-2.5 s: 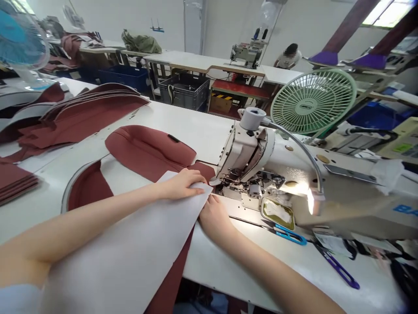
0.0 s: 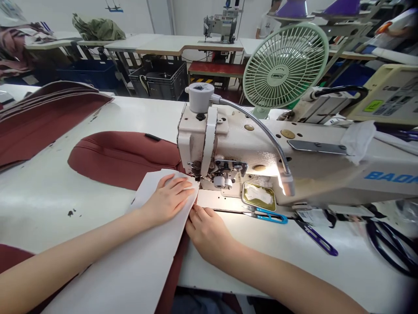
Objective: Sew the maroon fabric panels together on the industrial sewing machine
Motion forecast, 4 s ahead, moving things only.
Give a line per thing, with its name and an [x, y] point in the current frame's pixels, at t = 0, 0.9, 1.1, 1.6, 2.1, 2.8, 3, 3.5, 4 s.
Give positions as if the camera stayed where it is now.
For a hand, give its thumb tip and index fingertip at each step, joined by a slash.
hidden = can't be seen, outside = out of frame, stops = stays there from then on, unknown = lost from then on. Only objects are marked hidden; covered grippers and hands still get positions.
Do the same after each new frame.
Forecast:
wide maroon panel with white backing: [131, 253] [147, 248] [150, 244] [158, 218] [161, 213] [161, 193] [161, 204] [161, 216] [162, 216]
long maroon fabric panel: [173, 279] [45, 305] [46, 312] [104, 294] [114, 266] [171, 273] [186, 275] [103, 282] [104, 282]
small white label: hidden hidden hidden hidden hidden [321, 228] [233, 227] [197, 197] [197, 194]
left hand: [183, 197]/[195, 192] [181, 201]/[196, 196] [175, 219]/[190, 213] [183, 208]/[195, 200] [186, 206]/[196, 198] [186, 210]/[196, 199] [186, 208]/[196, 197] [182, 201]/[196, 195] [183, 201]/[199, 191]
right hand: [189, 227]/[188, 222] [180, 258]/[179, 245] [176, 281]/[176, 270] [186, 247]/[186, 242] [210, 240]/[203, 228] [326, 240]/[314, 235] [246, 232]/[241, 231] [197, 212]/[190, 204] [196, 213]/[190, 206]

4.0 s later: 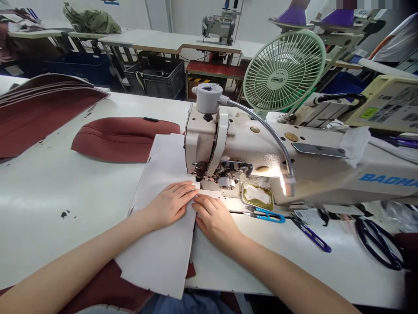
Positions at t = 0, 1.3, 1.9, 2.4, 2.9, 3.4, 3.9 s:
wide maroon panel with white backing: [163, 216] [164, 189] [166, 176] [168, 164] [171, 151] [170, 138] [168, 134]
long maroon fabric panel: [104, 286] [45, 281] [65, 258] [75, 234] [81, 201] [82, 181] [76, 177]
left hand: [184, 201]/[200, 191] [171, 251]/[198, 215] [180, 233]/[196, 214] [187, 210]/[197, 199] [188, 196]/[194, 198] [192, 185]/[193, 187] [194, 178]/[193, 180]
right hand: [198, 213]/[191, 206] [194, 244]/[194, 241] [193, 239]/[190, 236] [196, 222]/[190, 214] [202, 209]/[196, 203] [203, 200]/[194, 192] [203, 200]/[196, 192]

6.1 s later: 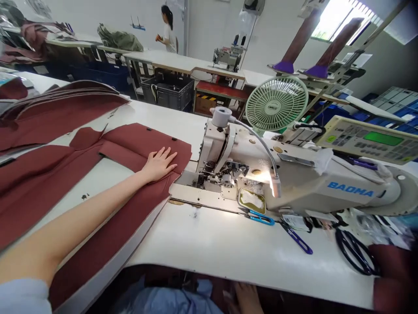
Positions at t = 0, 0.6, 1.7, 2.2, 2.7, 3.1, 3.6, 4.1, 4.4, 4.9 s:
wide maroon panel with white backing: [147, 147] [151, 161] [151, 161] [151, 161] [145, 161] [141, 157] [136, 151] [135, 153] [139, 152] [139, 152]
long maroon fabric panel: [111, 240] [108, 300] [108, 300] [108, 300] [124, 250] [152, 248] [154, 244] [158, 250] [160, 249] [160, 247]
curved maroon strip with white backing: hidden [228, 305] [123, 239] [138, 153] [140, 148] [143, 159] [154, 157] [153, 158] [154, 157] [156, 156]
left hand: [175, 165]/[176, 154] [175, 209]/[188, 203] [98, 203]/[126, 196] [165, 193]/[183, 184] [188, 171]/[194, 173] [189, 185]/[196, 185] [191, 184]/[197, 184] [195, 186]/[200, 184] stops
right hand: [229, 296]/[226, 277] [241, 297]/[230, 290] unknown

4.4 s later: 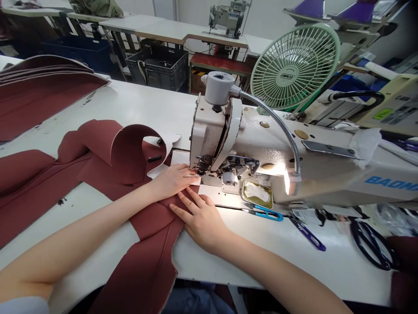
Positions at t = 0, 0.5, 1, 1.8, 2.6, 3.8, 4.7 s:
wide maroon panel with white backing: [104, 148] [106, 149] [107, 147] [112, 149] [113, 147] [128, 147] [128, 147]
long maroon fabric panel: [147, 266] [148, 264] [149, 264] [153, 264] [159, 262] [159, 280] [156, 264]
curved maroon strip with white backing: [138, 150] [141, 148] [140, 147] [144, 145] [147, 143] [90, 228] [88, 218]
left hand: [193, 181]/[199, 179] [190, 180]/[197, 180] [191, 177]/[198, 179] [197, 180]/[197, 181] [196, 179]/[196, 180] [162, 225]/[166, 200] [189, 188]/[195, 185]
right hand: [182, 219]/[171, 205] [182, 216]/[170, 202] [182, 215]/[171, 201] [189, 213]/[181, 198] [192, 208]/[184, 192] [191, 207]/[187, 194] [267, 199]/[263, 200]

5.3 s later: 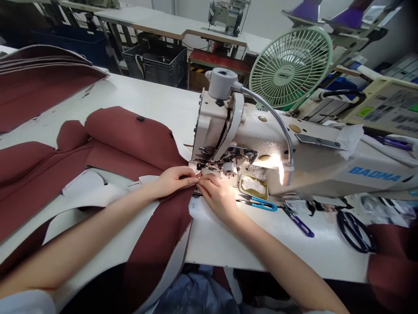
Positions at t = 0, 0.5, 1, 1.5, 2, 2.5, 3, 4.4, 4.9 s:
long maroon fabric panel: [155, 244] [156, 244] [154, 243] [155, 244] [155, 245] [155, 245] [155, 246] [163, 233] [160, 235]
curved maroon strip with white backing: [85, 205] [83, 203] [84, 198] [86, 196] [82, 201] [84, 198] [79, 200] [94, 196] [91, 196]
small white tag: [198, 180] [198, 178] [212, 188] [250, 185] hidden hidden hidden [198, 184] [197, 185]
right hand: [200, 183]/[196, 183] [195, 185]/[194, 187] [220, 190]/[218, 189] [257, 193]/[253, 188] [193, 188]/[194, 187] [190, 190]/[191, 190] [201, 183]/[200, 184] [240, 166]/[242, 164] [235, 161]/[239, 158]

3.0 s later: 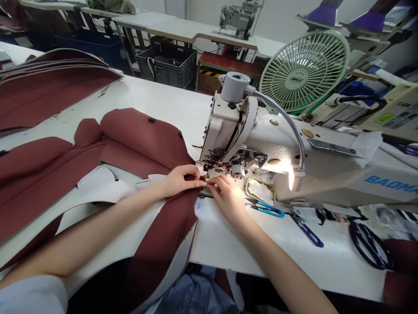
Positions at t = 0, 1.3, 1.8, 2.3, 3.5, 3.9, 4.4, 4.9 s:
long maroon fabric panel: [162, 244] [169, 232] [167, 234] [167, 235] [169, 232] [167, 234] stops
curved maroon strip with white backing: [95, 194] [107, 191] [105, 190] [106, 192] [103, 190] [100, 192] [94, 192] [93, 190]
right hand: [208, 185]/[207, 185] [247, 169]/[249, 168] [242, 164]/[246, 161] unknown

